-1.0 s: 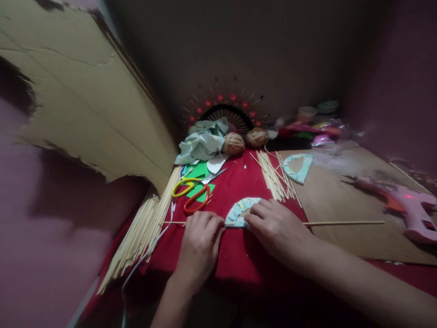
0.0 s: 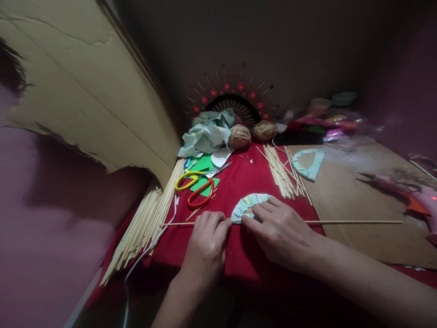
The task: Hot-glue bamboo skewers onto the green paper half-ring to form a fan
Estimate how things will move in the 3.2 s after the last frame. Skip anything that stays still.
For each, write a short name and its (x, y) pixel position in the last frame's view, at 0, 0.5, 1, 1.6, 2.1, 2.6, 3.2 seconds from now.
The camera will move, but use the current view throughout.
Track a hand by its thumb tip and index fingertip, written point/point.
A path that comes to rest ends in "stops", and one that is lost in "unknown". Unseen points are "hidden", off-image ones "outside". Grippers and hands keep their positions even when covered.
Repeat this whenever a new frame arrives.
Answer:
bamboo skewer: hidden hidden hidden hidden hidden (283, 165) (235, 165)
left hand: (224, 228)/(234, 223) (226, 229)/(234, 224) (217, 229)/(233, 220) (224, 225)/(239, 215) (225, 198)/(235, 188) (228, 172)/(237, 169) (253, 189)/(257, 189)
right hand: (251, 224)/(246, 224) (249, 227)/(242, 223) (257, 225)/(251, 226) (260, 228)/(257, 231) (288, 184)/(283, 186) (287, 176)/(282, 176) (274, 189)/(269, 190)

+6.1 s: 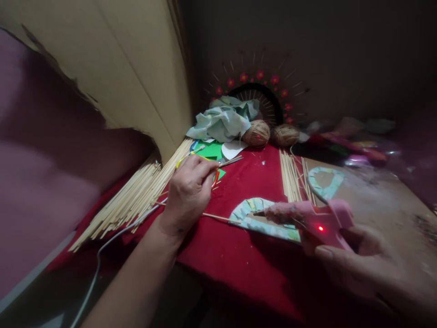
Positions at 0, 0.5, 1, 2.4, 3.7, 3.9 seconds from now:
pink hot glue gun: hidden (297, 229) (291, 228) (294, 229) (285, 230) (285, 229)

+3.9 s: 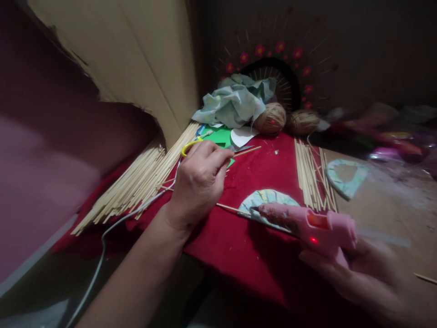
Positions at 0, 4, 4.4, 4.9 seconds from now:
pink hot glue gun: (316, 231) (325, 230) (324, 226) (350, 225)
bamboo skewer: (213, 163) (214, 165) (219, 167) (220, 187)
left hand: (230, 161)/(237, 158) (232, 165)/(237, 164) (232, 170)/(240, 171) (234, 197)/(239, 204)
right hand: (302, 255)/(282, 214) (309, 259)/(291, 210) (309, 249)/(292, 209) (331, 254)/(308, 202)

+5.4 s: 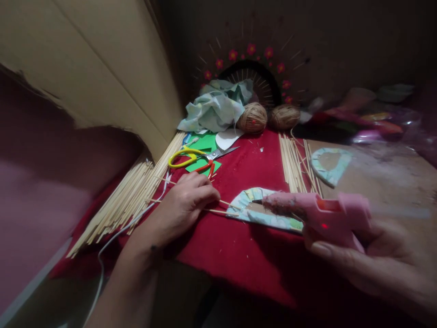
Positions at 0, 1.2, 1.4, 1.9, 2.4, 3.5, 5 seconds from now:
pink hot glue gun: (326, 215) (293, 214) (293, 213) (293, 210) (293, 211) (293, 210) (419, 177)
bamboo skewer: (207, 195) (200, 197) (199, 197) (200, 195) (199, 197) (199, 198) (208, 199)
left hand: (214, 198)/(218, 206) (214, 200)/(217, 209) (214, 200)/(218, 210) (215, 202)/(225, 205) (224, 204)/(230, 209) (225, 204)/(229, 212) (245, 179)/(249, 182)
right hand: (308, 248)/(286, 201) (278, 238)/(263, 197) (277, 238)/(262, 195) (278, 235)/(260, 197) (275, 235)/(259, 193) (276, 234)/(259, 195) (380, 207)/(363, 187)

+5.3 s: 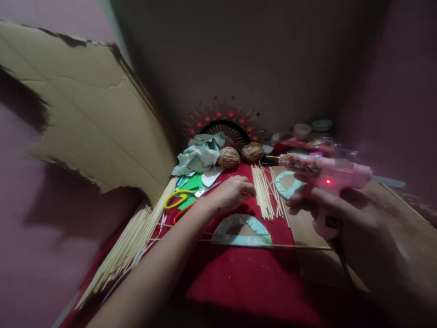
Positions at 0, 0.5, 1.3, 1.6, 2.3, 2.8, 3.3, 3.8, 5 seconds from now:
pink hot glue gun: (328, 179) (339, 170) (333, 173) (264, 225) (249, 234) (249, 235) (255, 237) (257, 238) (260, 233)
bamboo skewer: hidden (269, 188) (245, 174) (190, 196) (191, 212) (192, 214) (188, 210) (188, 211) (197, 219)
left hand: (248, 196)/(254, 199) (270, 195)/(267, 201) (253, 192)/(253, 198) (205, 202)/(205, 209) (207, 217)/(203, 226) (207, 220)/(203, 228) (206, 218)/(202, 225) (206, 218)/(203, 225) (213, 224)/(209, 232)
right hand: (313, 190)/(304, 195) (325, 176)/(313, 181) (316, 182)/(305, 190) (254, 244)/(242, 221) (241, 253)/(233, 243) (242, 251)/(232, 240) (246, 252)/(235, 233) (248, 254)/(235, 231) (250, 249)/(239, 225)

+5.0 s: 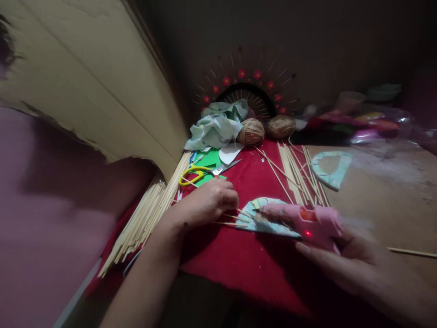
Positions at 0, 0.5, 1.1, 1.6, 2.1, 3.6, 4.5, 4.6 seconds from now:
pink hot glue gun: (309, 224) (309, 224) (310, 224) (314, 226) (313, 224) (299, 215) (296, 210) (295, 209)
scissors with yellow and red handles: (208, 174) (208, 174) (213, 173) (212, 175) (214, 167) stops
left hand: (238, 206)/(232, 214) (236, 207)/(231, 215) (214, 177)/(220, 178) (203, 169)/(209, 166) (213, 157)/(218, 156) (240, 213)/(239, 218) stops

